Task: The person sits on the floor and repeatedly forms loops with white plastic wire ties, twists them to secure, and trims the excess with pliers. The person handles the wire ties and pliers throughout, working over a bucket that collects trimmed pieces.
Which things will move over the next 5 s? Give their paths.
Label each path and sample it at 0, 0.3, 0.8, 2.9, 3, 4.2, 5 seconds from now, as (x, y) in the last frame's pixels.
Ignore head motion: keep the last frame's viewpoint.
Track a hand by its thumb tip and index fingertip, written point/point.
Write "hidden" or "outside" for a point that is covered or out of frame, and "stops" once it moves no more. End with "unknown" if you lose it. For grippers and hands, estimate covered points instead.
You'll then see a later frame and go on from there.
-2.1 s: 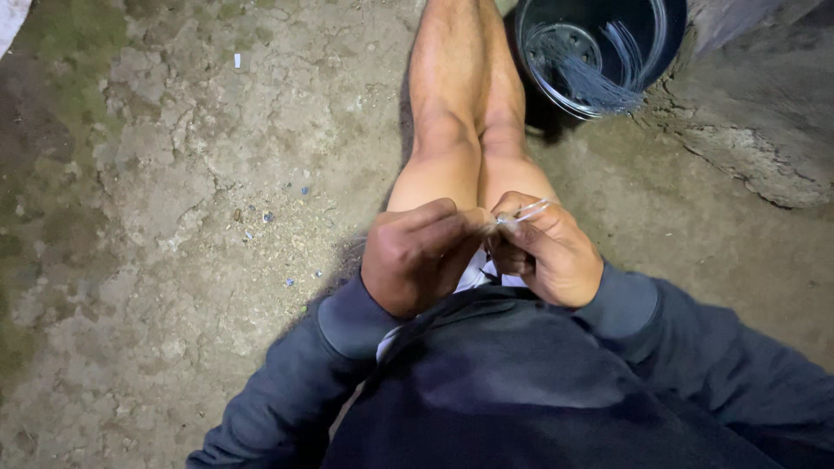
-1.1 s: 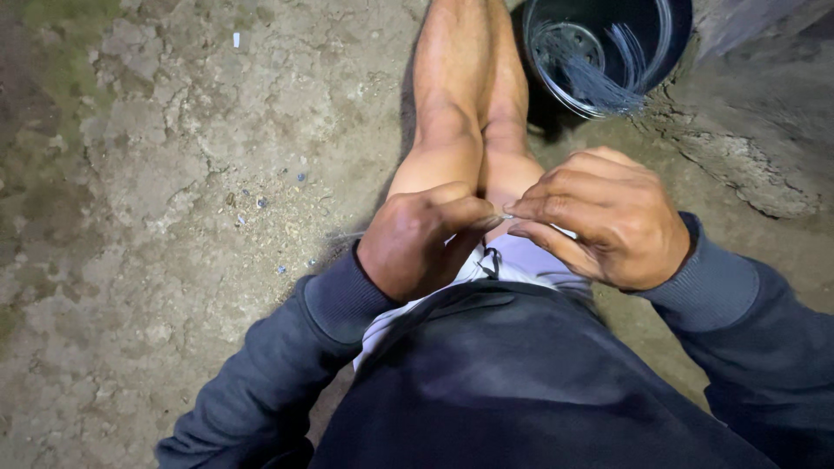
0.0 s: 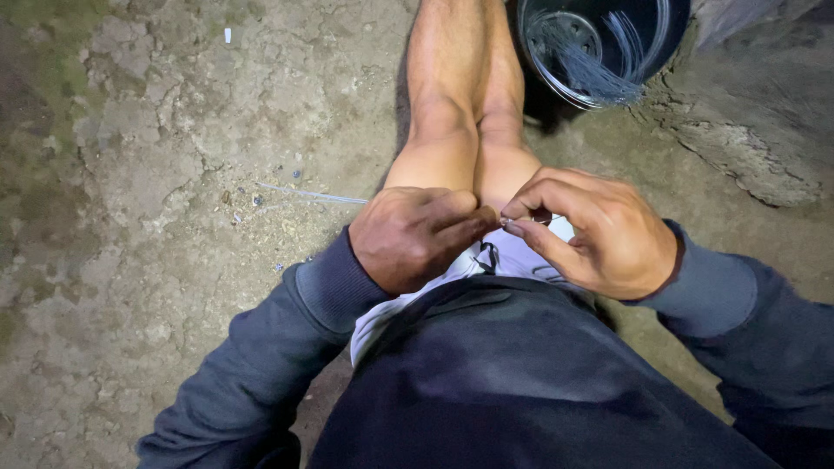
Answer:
thin white looped wire tie: (354, 201) (359, 196) (360, 198) outside outside (599, 41) (601, 45)
left hand: (470, 242)/(493, 221) (473, 255)/(501, 233) (476, 249)/(486, 230) (495, 114)/(490, 101) (493, 118)/(491, 108) (493, 152)/(502, 127) (509, 137)/(513, 145)
right hand: (516, 231)/(515, 212) (514, 248)/(524, 255) (517, 240)/(517, 233) unknown

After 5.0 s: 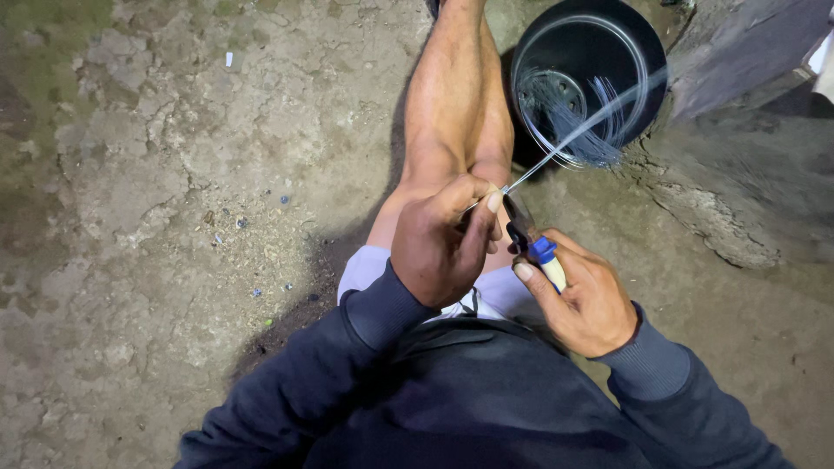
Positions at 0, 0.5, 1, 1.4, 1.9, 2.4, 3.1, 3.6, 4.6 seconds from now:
thin white looped wire tie: (586, 126) (625, 119) (628, 112) (627, 112) (638, 115) (636, 125) (635, 104) (651, 86) (572, 131)
pliers with blue and cream handles: (537, 245) (539, 250) (537, 253) (540, 256) (541, 256) (545, 262) (663, 170) outside hidden
left hand: (498, 199)/(501, 205) (496, 202)/(509, 214) (495, 205)/(509, 215) (495, 206)/(511, 223) (496, 203)/(510, 220) (499, 216)/(513, 232) (505, 212)/(525, 217) (513, 200)/(523, 193) (484, 227)/(493, 214)
right hand: (521, 269)/(522, 262) (521, 270)/(524, 258) (517, 271)/(516, 259) (519, 270)/(519, 256) (520, 272)/(522, 264) (524, 266)/(523, 259) (637, 175)/(655, 169) outside (500, 220)/(497, 207)

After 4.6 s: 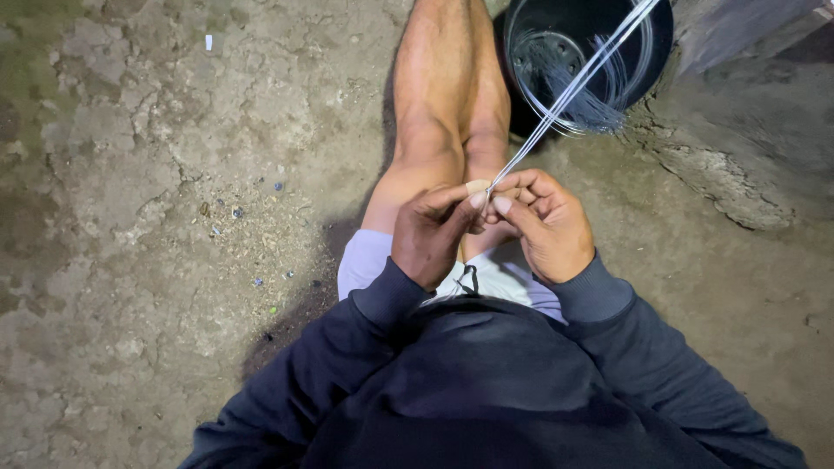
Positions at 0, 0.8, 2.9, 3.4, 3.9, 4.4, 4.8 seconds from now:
thin white looped wire tie: (569, 95) (509, 107) hidden hidden hidden hidden hidden
left hand: (481, 203)/(489, 190) (468, 218)/(468, 208) (441, 112)/(447, 97) (441, 106)/(455, 107) (444, 111)/(455, 108) (452, 122)/(454, 112) (462, 120)/(463, 110)
right hand: (496, 195)/(493, 182) (475, 201)/(469, 191) outside unknown

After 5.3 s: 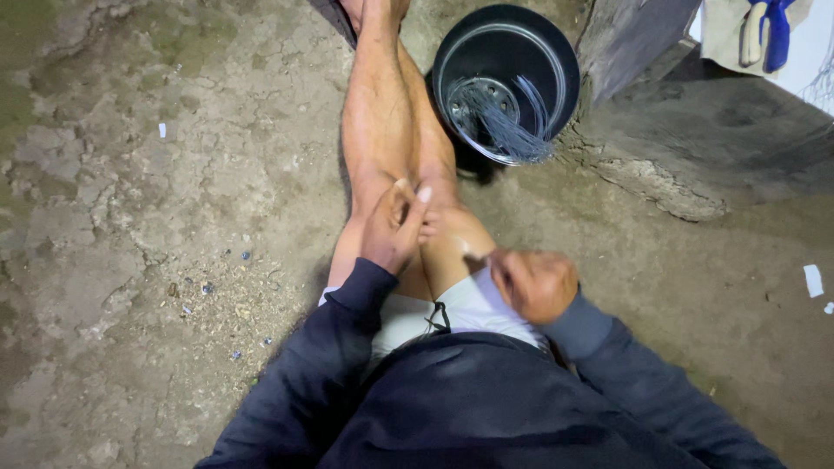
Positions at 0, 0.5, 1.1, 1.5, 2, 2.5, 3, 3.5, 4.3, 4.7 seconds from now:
thin white wire tie: (472, 248) (488, 236) (422, 193) (392, 211) (414, 210) (498, 228) (498, 235) (375, 226) (376, 275) (384, 270)
left hand: (427, 191)/(419, 173) (274, 200)/(288, 179) (327, 197)/(346, 190) (328, 179)/(342, 166) (397, 181)/(410, 171) (481, 250)/(484, 230) (482, 253)/(485, 236) (339, 177)/(360, 159) (142, 256)/(179, 245) (153, 253)/(183, 244)
right hand: (485, 260)/(491, 256) (490, 289)/(492, 271) (493, 251)/(482, 232) (471, 267)/(455, 250) (445, 273)/(435, 260) (512, 224)/(523, 196) (508, 225)/(519, 208) (409, 271)/(406, 252) (499, 288)/(507, 274) (507, 284)/(515, 272)

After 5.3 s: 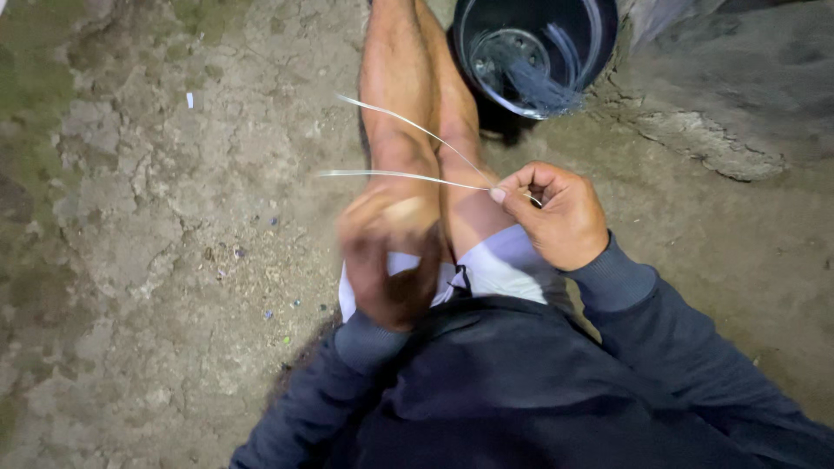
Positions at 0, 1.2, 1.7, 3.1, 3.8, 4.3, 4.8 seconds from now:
thin white wire tie: (450, 176) (437, 190) (451, 189) (428, 184) (425, 186) (411, 189) (433, 180)
left hand: (432, 223)/(388, 198) (469, 216)/(471, 213) (469, 228)/(459, 230) (461, 247)/(460, 276) (457, 281)/(444, 278) (449, 258)/(443, 287) (437, 231)/(422, 217)
right hand: (498, 194)/(500, 196) (492, 222)/(484, 227) (485, 225)/(481, 230) (494, 273)/(472, 254) (482, 266)/(478, 269) (470, 267)/(463, 256) (497, 221)/(496, 232)

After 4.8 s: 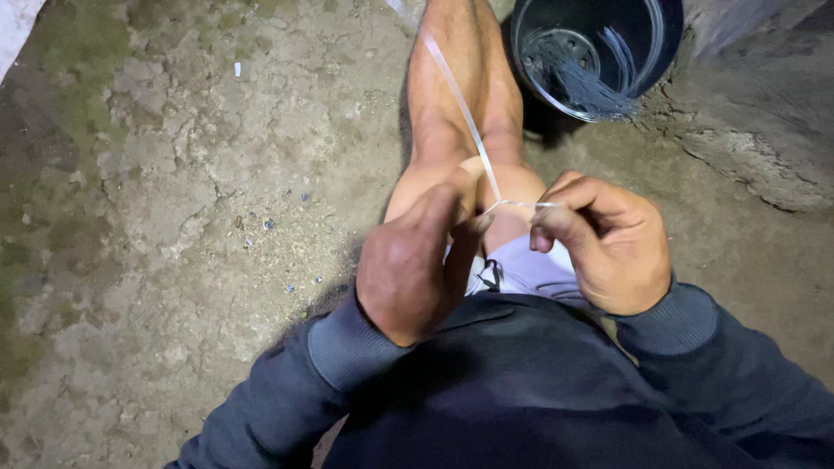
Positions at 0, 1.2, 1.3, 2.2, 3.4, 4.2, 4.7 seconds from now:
thin white wire tie: (486, 167) (502, 248) (499, 246) (476, 182) (487, 176) (479, 170) (452, 106)
left hand: (485, 219)/(471, 203) (486, 261)/(485, 270) (480, 260)/(476, 268) (462, 206)/(472, 205) (470, 207)/(479, 194) (462, 196)/(471, 183) (433, 140)/(438, 125)
right hand: (545, 216)/(542, 227) (535, 230)/(549, 252) (525, 229)/(543, 251) (642, 108)/(650, 112) (770, 43)/(775, 44) (770, 15)/(771, 2) (605, 147)/(591, 145)

